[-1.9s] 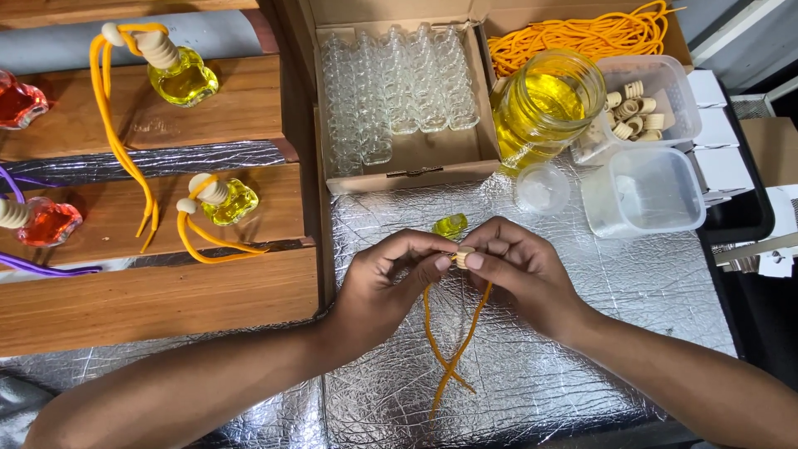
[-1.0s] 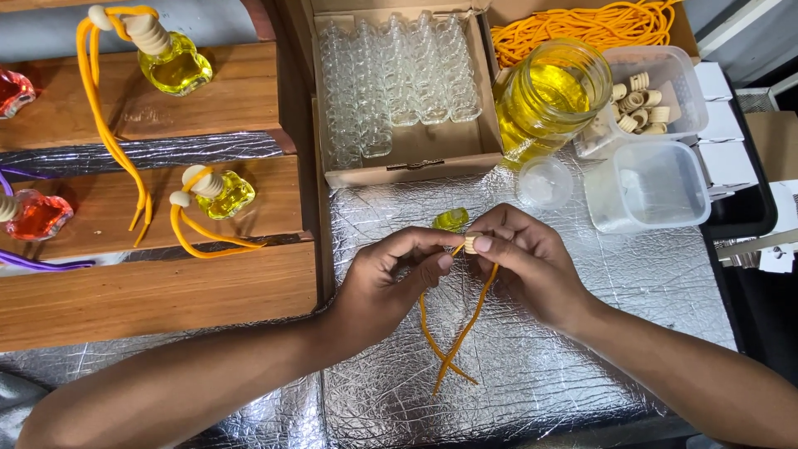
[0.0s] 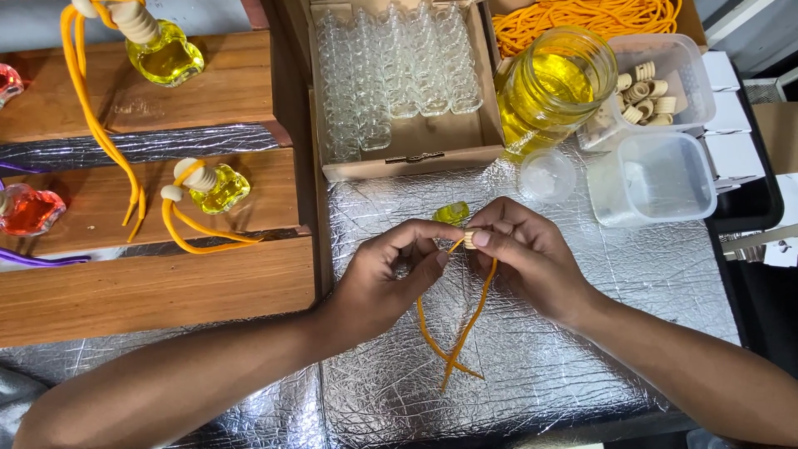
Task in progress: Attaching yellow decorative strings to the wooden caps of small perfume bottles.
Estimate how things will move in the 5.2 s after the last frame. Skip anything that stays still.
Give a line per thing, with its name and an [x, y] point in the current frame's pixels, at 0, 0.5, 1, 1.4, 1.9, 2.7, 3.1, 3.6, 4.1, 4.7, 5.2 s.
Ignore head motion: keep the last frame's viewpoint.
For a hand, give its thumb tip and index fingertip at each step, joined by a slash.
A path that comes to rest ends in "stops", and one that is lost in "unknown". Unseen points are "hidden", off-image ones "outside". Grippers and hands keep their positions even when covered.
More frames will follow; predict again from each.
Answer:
ribbed wooden cap: [470, 239] [468, 244] [462, 252] [460, 251] [455, 254] [455, 255] [452, 258] [452, 258] [450, 260] [466, 244] [469, 237]
yellow-orange string: [483, 297] [481, 300] [472, 305] [470, 306] [474, 310] [466, 311] [453, 313] [453, 312] [442, 313] [449, 308] [466, 296]
left hand: [444, 259]/[461, 231] [441, 262]/[456, 233] [450, 262]/[457, 257] [445, 266]/[446, 274] [454, 274]/[447, 283] [450, 274]/[438, 276] [449, 275]/[434, 281] [449, 270]/[437, 261] [454, 269]/[431, 255] [465, 289]/[449, 271] [473, 325]/[462, 306]
right hand: [476, 234]/[465, 229] [474, 236]/[461, 229] [471, 249]/[454, 238] [468, 250]/[451, 240] [465, 257]/[448, 247] [465, 256]/[445, 244] [463, 263]/[443, 248] [458, 266]/[441, 251] [459, 267]/[438, 252] [479, 240]/[457, 230] [482, 234]/[462, 224]

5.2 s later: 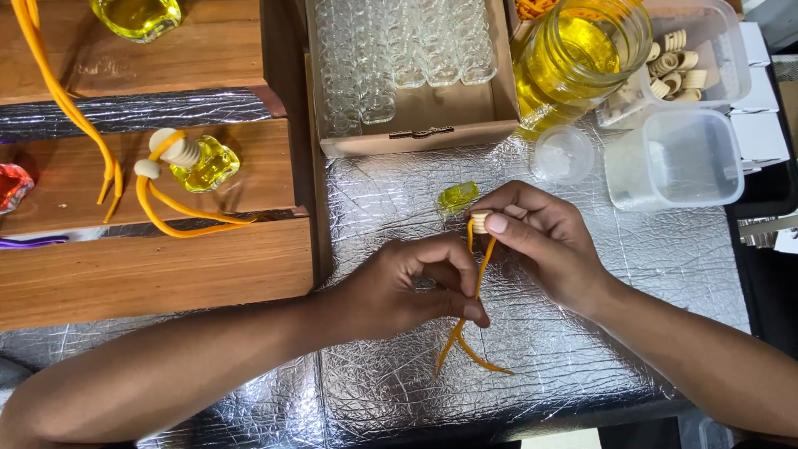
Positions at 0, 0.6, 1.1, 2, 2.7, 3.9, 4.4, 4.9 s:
ribbed wooden cap: [480, 222] [478, 220] [475, 227] [478, 223] [477, 211] [489, 194] [482, 210] [468, 242]
yellow-orange string: [478, 287] [472, 291] [489, 292] [489, 303] [489, 291] [495, 273] [495, 296] [492, 312]
left hand: [485, 318]/[474, 298] [485, 318]/[499, 299] [479, 339]/[506, 336] [497, 399]/[489, 390] [498, 386]/[494, 381] [477, 410]/[504, 367] [451, 257]/[468, 254] [454, 244]/[456, 228]
right hand: [495, 219]/[472, 208] [491, 217]/[473, 205] [485, 227]/[470, 214] [487, 226]/[475, 212] [487, 217]/[475, 206] [498, 201]/[494, 187] [488, 219]/[481, 208] [474, 253]/[466, 229]

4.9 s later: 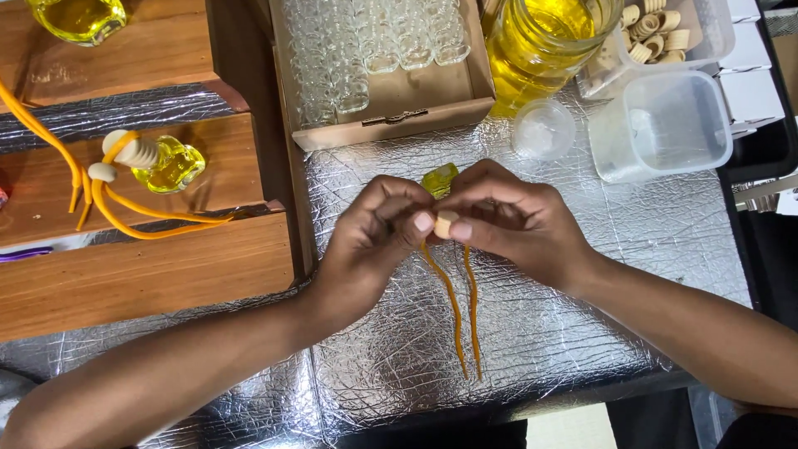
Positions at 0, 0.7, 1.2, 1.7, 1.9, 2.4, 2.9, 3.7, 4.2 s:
ribbed wooden cap: [445, 224] [457, 212] [463, 183] [468, 167] [470, 161] [467, 166] [467, 169] [462, 184] [459, 185]
yellow-orange string: [471, 293] [440, 287] [439, 270] [455, 252] [470, 264] [470, 268] [470, 264] [469, 275] [469, 277]
left hand: [428, 228]/[430, 211] [440, 252]/[439, 245] [452, 258]/[477, 238] [455, 274]/[488, 296] [468, 328]/[489, 349] [468, 360]/[487, 358] [473, 310]/[486, 326] [468, 339]/[474, 352] [471, 355]/[468, 374]
right hand: [451, 236]/[441, 212] [471, 223]/[449, 207] [471, 193]/[461, 172] [474, 168]/[465, 153] [480, 160]/[468, 150] [476, 163]/[464, 155] [477, 166]/[463, 158] [469, 185]/[459, 179] [469, 188]/[461, 181]

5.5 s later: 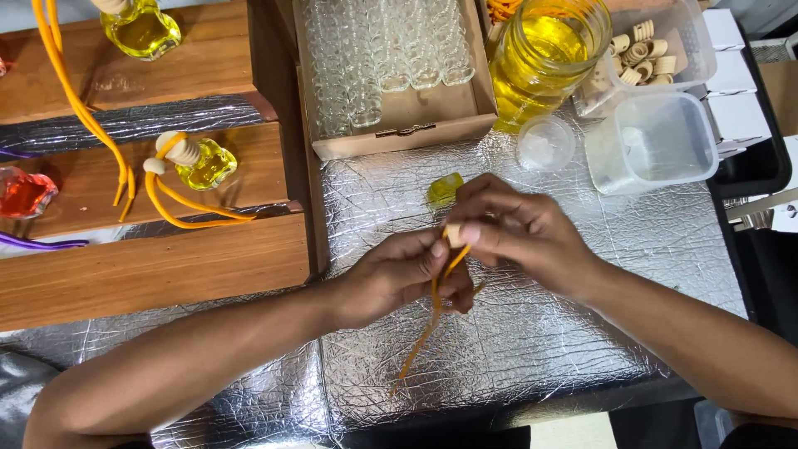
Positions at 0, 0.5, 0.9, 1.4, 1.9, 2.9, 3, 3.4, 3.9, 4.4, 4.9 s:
ribbed wooden cap: [455, 234] [480, 176] [483, 170] [477, 184] [454, 228] [455, 224] [455, 224] [453, 249] [455, 259] [475, 195] [481, 179]
yellow-orange string: [438, 299] [479, 261] [480, 267] [490, 263] [479, 295] [479, 293] [479, 293] [473, 300] [465, 317] [468, 269] [474, 281]
left hand: [446, 249]/[490, 256] [469, 306]/[486, 332] [476, 338]/[474, 357] [475, 308]/[488, 307] [432, 227]/[436, 212] [436, 223]/[446, 212] [436, 224]/[446, 212] [423, 222]/[444, 208] [449, 263]/[444, 240] [465, 278]/[484, 277] [467, 367]/[474, 370]
right hand: [467, 233]/[448, 228] [489, 174]/[471, 167] [494, 169]/[484, 163] [486, 188]/[475, 186] [460, 230]/[449, 224] [462, 221]/[450, 219] [461, 222]/[449, 222] [459, 247]/[446, 239] [464, 260]/[440, 253] [488, 192]/[467, 178] [491, 182]/[484, 170]

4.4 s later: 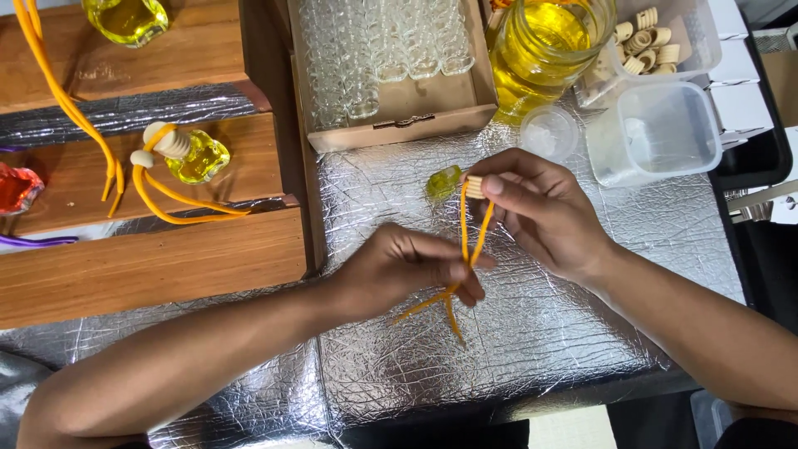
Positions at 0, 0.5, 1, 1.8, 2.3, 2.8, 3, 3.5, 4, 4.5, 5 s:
ribbed wooden cap: [475, 187] [481, 170] [482, 168] [456, 220] [458, 218] [456, 231] [449, 251] [461, 234] [472, 190] [482, 172] [475, 175]
yellow-orange string: [469, 262] [474, 274] [475, 276] [489, 298] [487, 295] [481, 296] [474, 308] [463, 296] [460, 266] [483, 264] [468, 281]
left hand: [466, 271]/[485, 270] [468, 361]/[475, 364] [471, 367]/[474, 368] [442, 229]/[445, 209] [437, 224]/[448, 206] [424, 212]/[442, 192] [434, 224]/[445, 188] [454, 251]/[461, 224] [453, 254]/[485, 239] [478, 321]/[491, 342] [466, 363]/[475, 379]
right hand: [488, 183]/[467, 169] [492, 174]/[484, 161] [493, 171]/[485, 159] [463, 218]/[447, 211] [468, 214]/[450, 208] [463, 224]/[443, 214] [451, 250]/[427, 233] [468, 236]/[442, 225] [485, 189]/[458, 173] [498, 171]/[473, 155] [486, 178]/[471, 166]

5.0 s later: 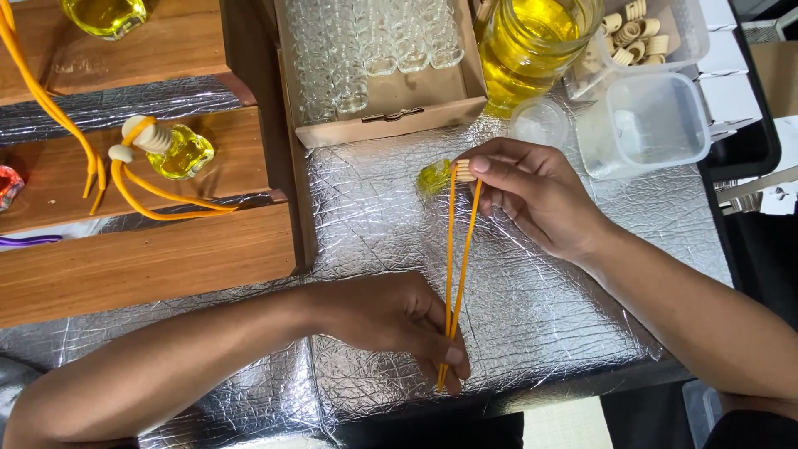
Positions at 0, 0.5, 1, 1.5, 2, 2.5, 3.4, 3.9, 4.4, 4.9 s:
ribbed wooden cap: [465, 170] [465, 167] [467, 176] [462, 180] [450, 181] [455, 181] [454, 187] [452, 180] [442, 182] [444, 184]
yellow-orange string: [459, 277] [458, 273] [490, 252] [480, 246] [468, 236] [472, 230] [404, 168] [408, 169] [406, 189] [406, 191]
small yellow perfume bottle: [434, 177] [434, 177] [434, 177] [434, 177] [437, 201] [434, 196] [434, 204] [430, 209] [426, 213] [426, 215]
left hand: [457, 358]/[467, 375] [459, 363]/[468, 377] [466, 311]/[472, 288] [467, 261]/[464, 195] [432, 225]/[449, 210] [447, 216]/[442, 193] [441, 231]/[439, 192] unknown
right hand: [477, 172]/[462, 161] [477, 165]/[470, 157] [477, 178]/[464, 169] [465, 187]/[460, 168] [459, 192]/[451, 171] [461, 195]/[453, 173] [456, 198]/[450, 184] [448, 183]/[447, 179] [448, 185]/[429, 179] [450, 192]/[428, 171]

